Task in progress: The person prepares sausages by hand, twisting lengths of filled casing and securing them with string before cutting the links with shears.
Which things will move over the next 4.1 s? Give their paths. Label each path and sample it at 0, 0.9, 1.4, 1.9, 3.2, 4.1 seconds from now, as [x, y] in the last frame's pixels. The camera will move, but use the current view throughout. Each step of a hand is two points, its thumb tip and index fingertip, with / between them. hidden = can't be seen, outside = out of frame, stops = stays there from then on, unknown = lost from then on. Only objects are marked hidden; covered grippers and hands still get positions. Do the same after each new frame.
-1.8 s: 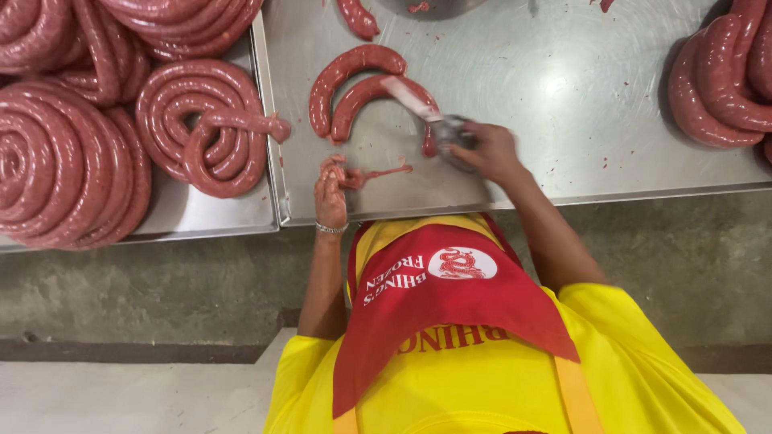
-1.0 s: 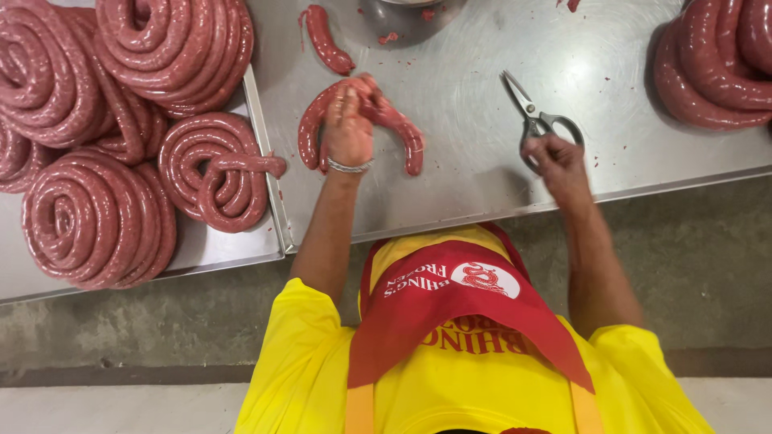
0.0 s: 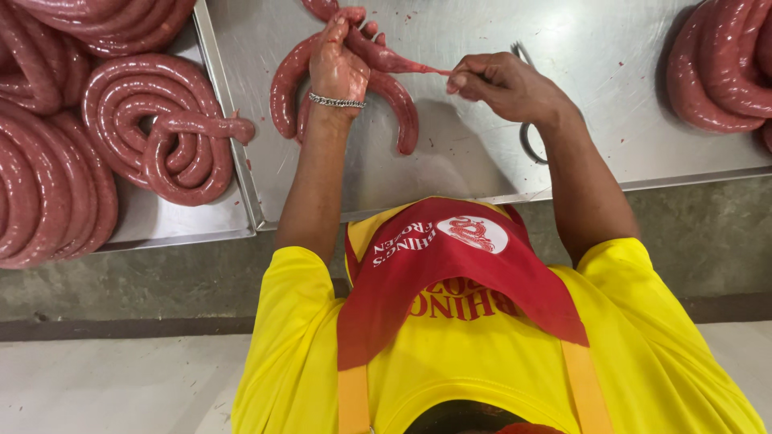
short sausage offcut: [379, 55] outside hidden hidden hidden hidden
curved sausage link: [384, 84] [384, 84] [384, 84] [384, 84] [384, 84] [401, 55]
left hand: [344, 22]/[355, 18] outside outside outside [279, 173]/[281, 168] [302, 185]/[305, 183]

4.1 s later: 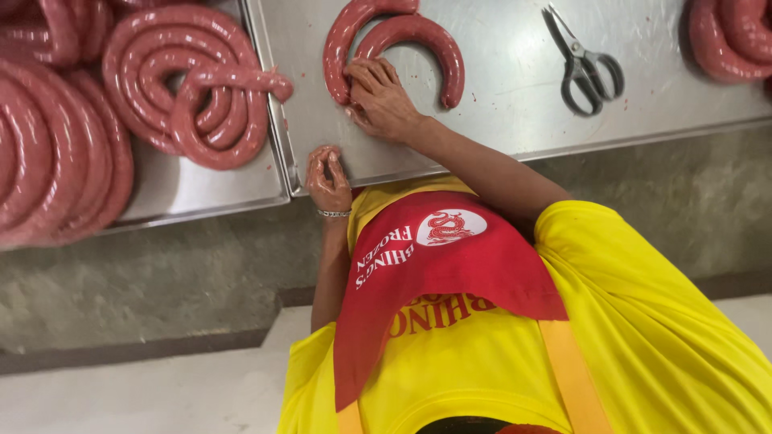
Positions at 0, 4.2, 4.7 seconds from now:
left hand: [331, 154]/[333, 151] [327, 172]/[325, 171] [338, 169]/[334, 167]

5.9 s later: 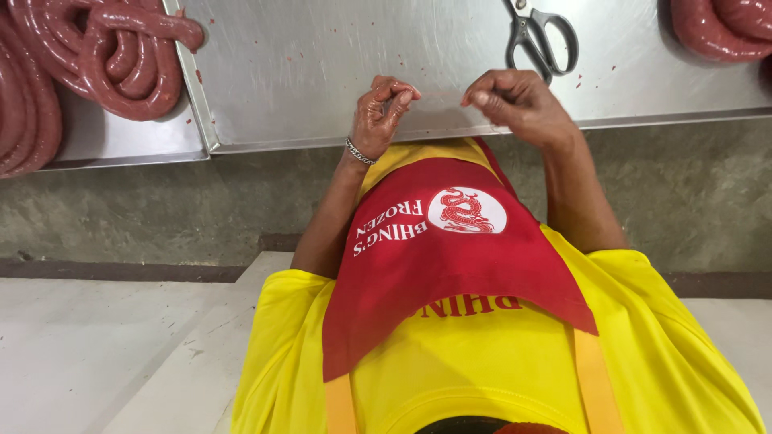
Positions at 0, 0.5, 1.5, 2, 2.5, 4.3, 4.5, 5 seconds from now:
small sausage coil: [111, 51] [111, 51] [111, 51] [111, 51] [227, 34] [203, 103] [178, 105] [192, 93]
thin white string: [442, 100] [441, 80] [422, 82] [411, 96] hidden hidden hidden hidden
left hand: [410, 96]/[413, 98] [432, 86]/[441, 92] [415, 72]/[421, 82] [408, 107]/[408, 104] [270, 83]/[231, 85] [367, 120]/[366, 95] [403, 106]/[386, 67] [400, 131]/[406, 103]
right hand: [473, 101]/[466, 103] [453, 84]/[434, 61] [427, 84]/[435, 76] [405, 32]/outside [319, 27]/outside unknown

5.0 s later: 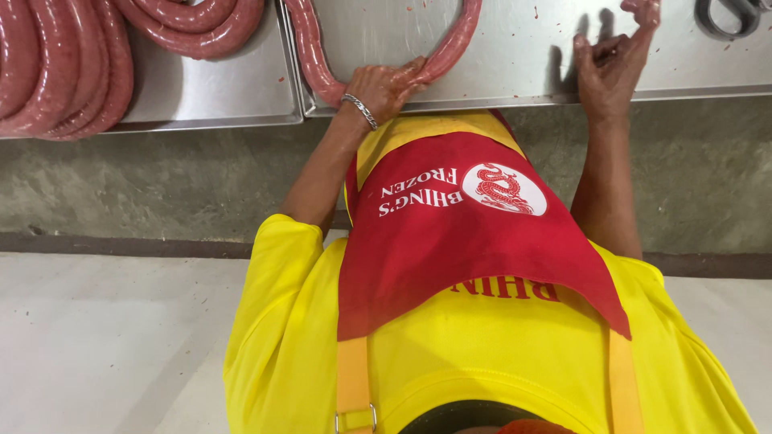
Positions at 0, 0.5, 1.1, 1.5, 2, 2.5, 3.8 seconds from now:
small sausage coil: [195, 19] outside outside outside outside outside outside
left hand: [418, 90]/[426, 58] [435, 84]/[435, 42] [474, 92]/[473, 45] [485, 90]/[480, 64] [501, 90]/[499, 44] [526, 79]/[533, 68] [478, 43]/[489, 39]
right hand: [576, 43]/outside [454, 75]/[447, 41] [538, 48]/[541, 51] [548, 62]/[548, 60] [536, 74]/[536, 69] [541, 80]/[547, 75] [567, 45]/[565, 42]

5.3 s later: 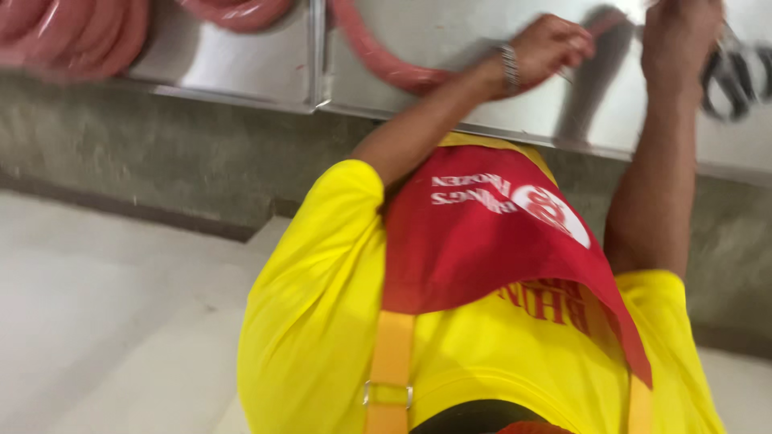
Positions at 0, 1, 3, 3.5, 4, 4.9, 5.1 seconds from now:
black-handled shears: [731, 68] [731, 68] [731, 68] [665, 87] [593, 108] [550, 72] [584, 70]
small sausage coil: [241, 10] [232, 6] outside outside outside outside outside
thin white string: hidden [553, 67] [614, 132] hidden hidden [645, 90] [645, 90]
left hand: [580, 45]/[588, 56] [538, 9]/[544, 31] [548, 26]/[549, 38] outside outside/[495, 5] outside outside

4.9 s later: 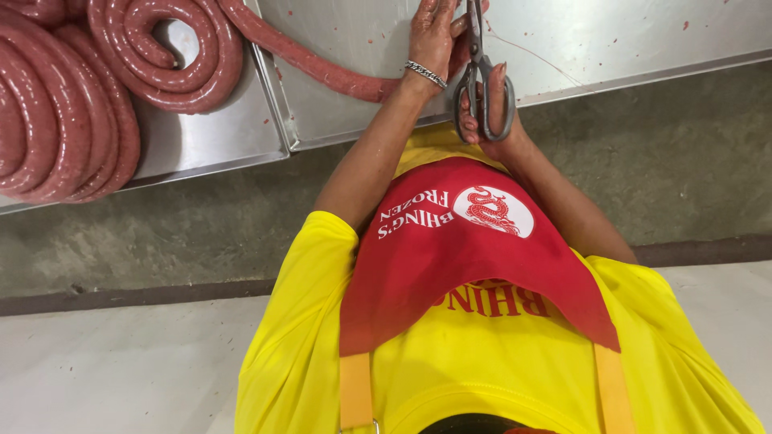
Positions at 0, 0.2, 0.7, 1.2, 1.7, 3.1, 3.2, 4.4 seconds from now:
black-handled shears: [480, 70] [514, 57] [663, 20] outside stops
small sausage coil: [166, 43] [162, 39] [171, 91] [163, 56] [141, 57] [145, 113] [142, 118] [139, 133]
thin white string: [537, 57] [537, 57] [537, 57] [537, 57] [537, 57] [462, 59] [470, 84] [488, 119]
thin strip of sausage casing: hidden hidden [563, 31] outside stops
left hand: outside outside outside/[557, 0] [472, 63]/[449, 27] [495, 72]/[491, 63] [482, 56]/[492, 36] [483, 59]/[489, 30] [496, 76]/[502, 44]
right hand: [508, 62]/[468, 104] [534, 47]/[496, 87] [644, 56]/[663, 58] [671, 28]/[707, 12] [654, 36]/[651, 42] [495, 34]/[499, 40] [490, 33]/[497, 35] [512, 68]/[525, 73]

